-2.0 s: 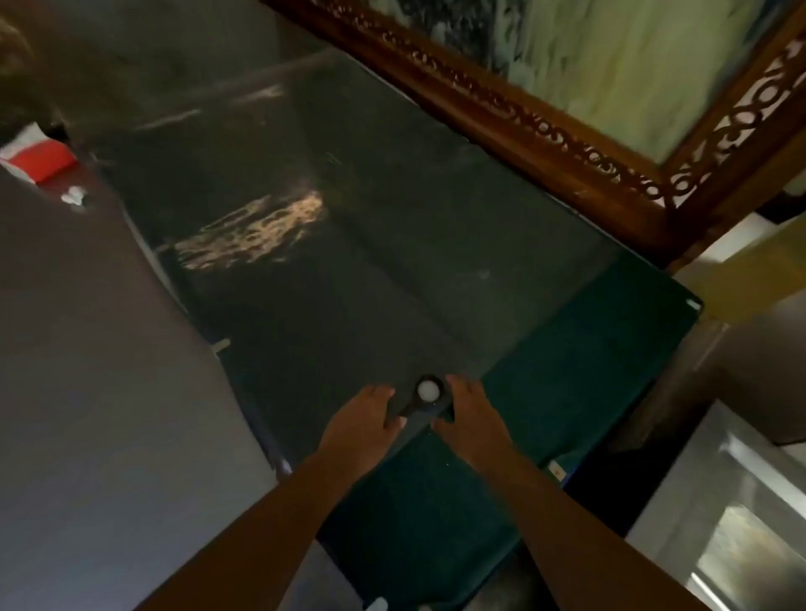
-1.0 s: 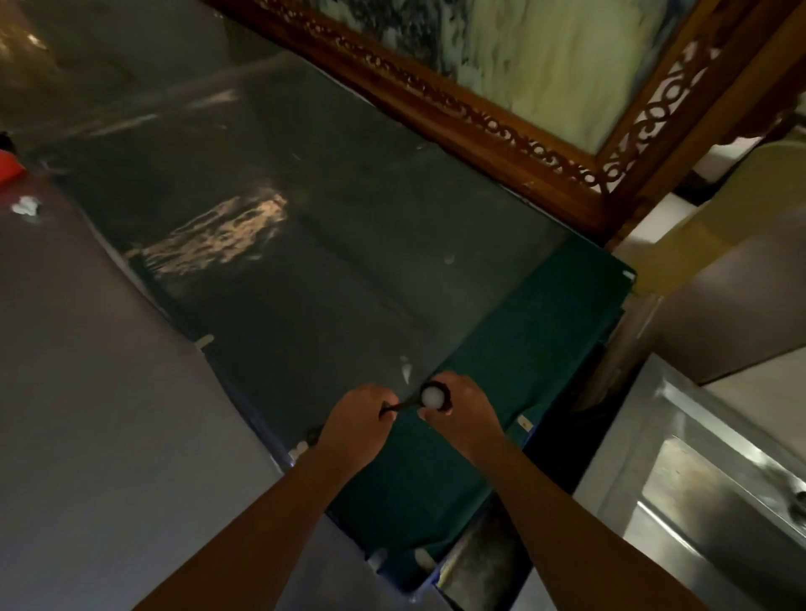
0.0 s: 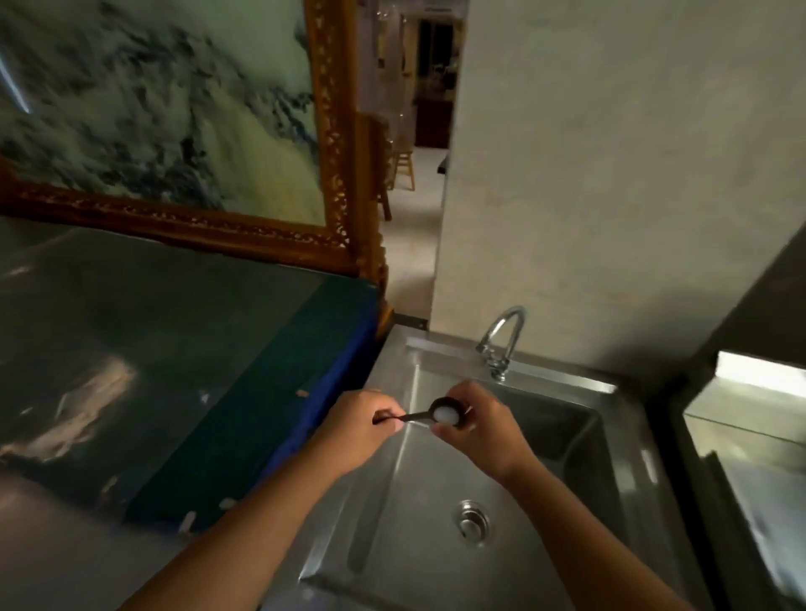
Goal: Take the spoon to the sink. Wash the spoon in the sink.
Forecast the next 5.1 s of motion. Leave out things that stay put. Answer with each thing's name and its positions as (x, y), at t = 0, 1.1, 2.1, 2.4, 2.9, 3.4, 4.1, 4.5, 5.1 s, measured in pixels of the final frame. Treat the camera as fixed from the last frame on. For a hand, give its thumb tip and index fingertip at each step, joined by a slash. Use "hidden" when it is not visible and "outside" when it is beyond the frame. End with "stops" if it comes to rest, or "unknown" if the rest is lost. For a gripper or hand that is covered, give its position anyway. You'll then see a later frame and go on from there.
dark long-handled measuring spoon: (387, 417) (566, 413) (491, 324) (486, 342) (467, 379) (455, 383) (438, 391) (441, 390) (446, 385)
left hand: (399, 423)/(404, 418) (582, 423)/(589, 415) (503, 329)/(506, 325) (496, 346)/(499, 342) (474, 383)/(477, 383) (474, 385)/(480, 378) (452, 391)/(458, 389) (455, 389)/(461, 387) (461, 383)/(465, 383)
right hand: (433, 428)/(446, 405) (627, 445)/(648, 420) (530, 341)/(544, 323) (521, 359)/(533, 337) (497, 393)/(509, 373) (480, 394)/(492, 373) (479, 370)/(486, 346) (481, 369)/(487, 345) (485, 368)/(488, 342)

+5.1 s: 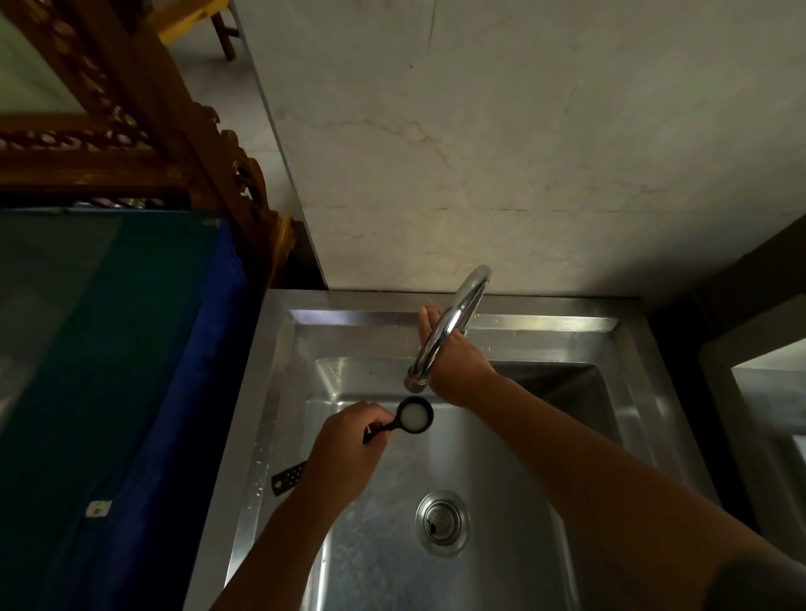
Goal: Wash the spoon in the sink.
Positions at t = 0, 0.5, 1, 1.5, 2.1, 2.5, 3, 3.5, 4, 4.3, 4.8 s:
dark long-handled measuring spoon: (360, 440) (361, 437) (359, 437) (365, 421) (357, 431) (413, 425) (425, 445) (448, 414) (442, 405) (436, 443) (449, 397)
left hand: (387, 426)/(393, 423) (385, 424)/(393, 421) (384, 423)/(392, 419) (393, 407)/(400, 400) (389, 413)/(381, 405) (412, 365)/(419, 377) (418, 388)/(417, 366) (411, 399)/(427, 389) (403, 378)/(412, 381) (418, 386)/(425, 378) (404, 384)/(415, 389)
right hand: (425, 359)/(423, 310) (424, 349)/(421, 307) (428, 357)/(423, 310) (429, 369)/(408, 371) (395, 398)/(393, 411) (415, 372)/(415, 374) (408, 415)/(400, 398) (443, 413)/(455, 434) (435, 405)/(447, 437) (423, 425)/(425, 465) (447, 396)/(459, 422)

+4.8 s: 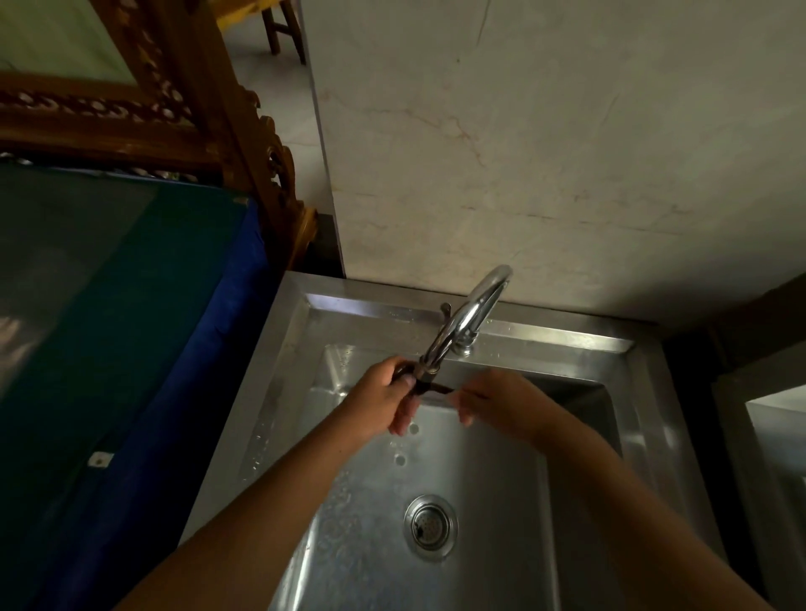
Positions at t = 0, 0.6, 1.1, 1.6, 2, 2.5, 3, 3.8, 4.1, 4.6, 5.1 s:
dark long-handled measuring spoon: (455, 393) (389, 437) (366, 399) (371, 423) (369, 404) (417, 392) (414, 386) (409, 384) (409, 407) (374, 402) (373, 403)
left hand: (411, 376)/(422, 381) (405, 384)/(417, 373) (413, 386)/(406, 387) (406, 401)/(399, 420) (412, 396)/(407, 408) (415, 369)/(428, 363) (405, 351)/(413, 346) (404, 350)/(415, 348) (411, 368)/(422, 367) (406, 386)/(411, 406) (404, 393)/(408, 411)
right hand: (453, 392)/(463, 418) (430, 411)/(423, 439) (423, 380)/(417, 404) (416, 393)/(418, 420) (427, 388)/(429, 381) (420, 364)/(408, 370) (422, 401)/(413, 426) (408, 405)/(403, 438) (443, 472)/(441, 502) (438, 328)/(437, 320) (435, 357)/(436, 327)

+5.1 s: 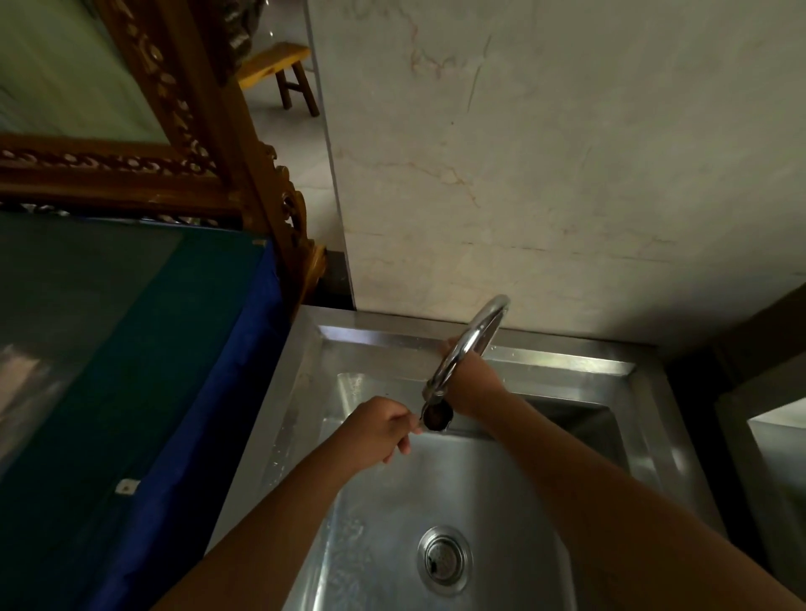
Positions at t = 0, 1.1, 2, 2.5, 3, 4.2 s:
dark long-handled measuring spoon: (384, 427) outside outside hidden outside hidden
left hand: (414, 416)/(418, 435) outside unknown
right hand: (442, 383)/(442, 354) outside unknown

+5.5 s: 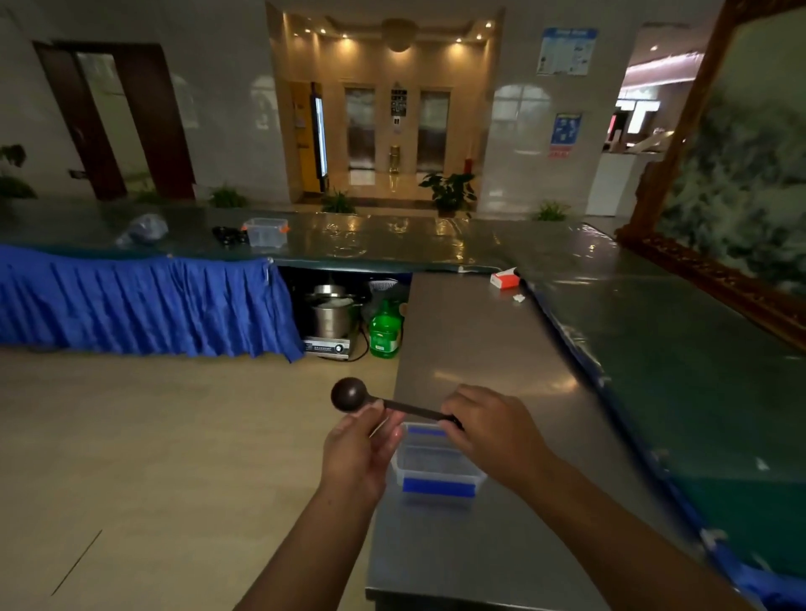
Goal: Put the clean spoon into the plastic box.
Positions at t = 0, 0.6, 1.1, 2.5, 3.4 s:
dark long-handled measuring spoon: (409, 409) (433, 402) (438, 431) (433, 452) (436, 447)
left hand: (386, 409)/(385, 403) (416, 399)/(419, 397) (407, 417)/(424, 428) (403, 434)/(424, 443) (405, 428)/(424, 440)
right hand: (444, 424)/(449, 421) (461, 417)/(464, 414) (461, 456)/(462, 446) (450, 466)/(450, 458) (458, 464)/(456, 458)

